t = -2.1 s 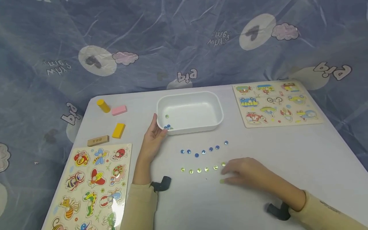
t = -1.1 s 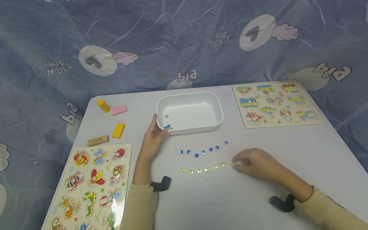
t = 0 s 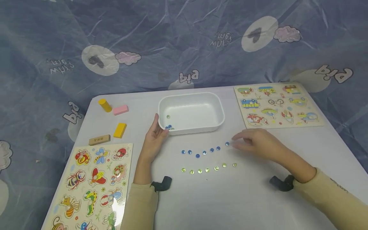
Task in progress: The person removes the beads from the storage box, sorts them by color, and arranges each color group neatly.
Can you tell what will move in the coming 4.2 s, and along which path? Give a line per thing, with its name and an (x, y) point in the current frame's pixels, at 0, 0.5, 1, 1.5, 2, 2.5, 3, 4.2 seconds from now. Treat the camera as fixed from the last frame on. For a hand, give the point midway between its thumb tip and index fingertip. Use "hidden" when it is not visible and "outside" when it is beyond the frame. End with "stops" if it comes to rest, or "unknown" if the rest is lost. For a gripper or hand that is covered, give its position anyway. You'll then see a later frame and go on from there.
green glass bead: hidden hidden hidden hidden hidden hidden (184, 120) (248, 162)
right hand: (237, 145) (207, 122) (189, 126) (181, 129) (181, 128) (185, 126) (188, 122) (252, 164)

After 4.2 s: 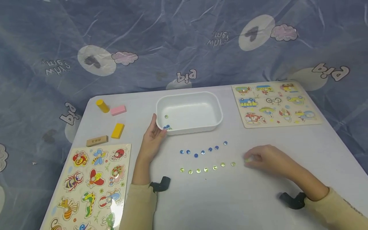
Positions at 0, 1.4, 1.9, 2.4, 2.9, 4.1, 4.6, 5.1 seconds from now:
green glass bead: hidden hidden hidden hidden hidden (172, 123) (196, 117) (248, 144)
right hand: (249, 163) (250, 156) (232, 126) (197, 120) (182, 127) (176, 124) (201, 119) (253, 146)

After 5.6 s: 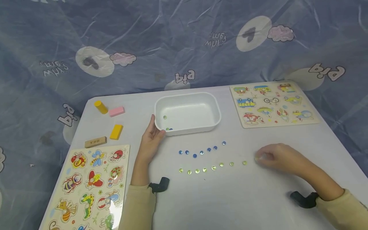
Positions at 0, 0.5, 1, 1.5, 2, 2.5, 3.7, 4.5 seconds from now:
blue glass bead: (171, 129) (171, 129) (171, 129) (171, 129) (171, 129) (171, 129) hidden (183, 116)
right hand: (262, 161) (262, 161) (261, 158) (240, 129) (195, 119) (178, 129) (175, 128) (187, 118)

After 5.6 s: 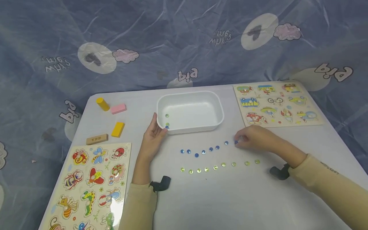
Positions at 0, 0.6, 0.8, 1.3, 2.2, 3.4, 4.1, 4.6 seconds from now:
green glass bead: hidden hidden hidden hidden hidden (208, 117) (268, 154) (268, 159)
right hand: (240, 144) (239, 137) (233, 128) (201, 119) (182, 128) (213, 119) (273, 156) (273, 160)

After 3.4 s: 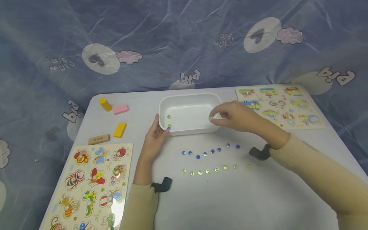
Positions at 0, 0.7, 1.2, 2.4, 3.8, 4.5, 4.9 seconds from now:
green glass bead: (210, 118) (270, 157) (270, 162) stops
blue glass bead: (168, 128) (168, 128) (168, 128) (168, 128) (168, 128) (168, 128) (177, 120)
right hand: (215, 121) (275, 158) (275, 163) (259, 137) (178, 129) (174, 128) (182, 120)

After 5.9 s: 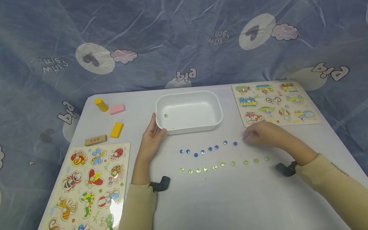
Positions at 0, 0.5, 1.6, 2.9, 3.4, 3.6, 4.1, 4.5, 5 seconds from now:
right hand: (250, 140) (250, 142) (234, 120) (208, 119) (208, 121) (208, 122) (203, 125) (198, 127) (198, 125)

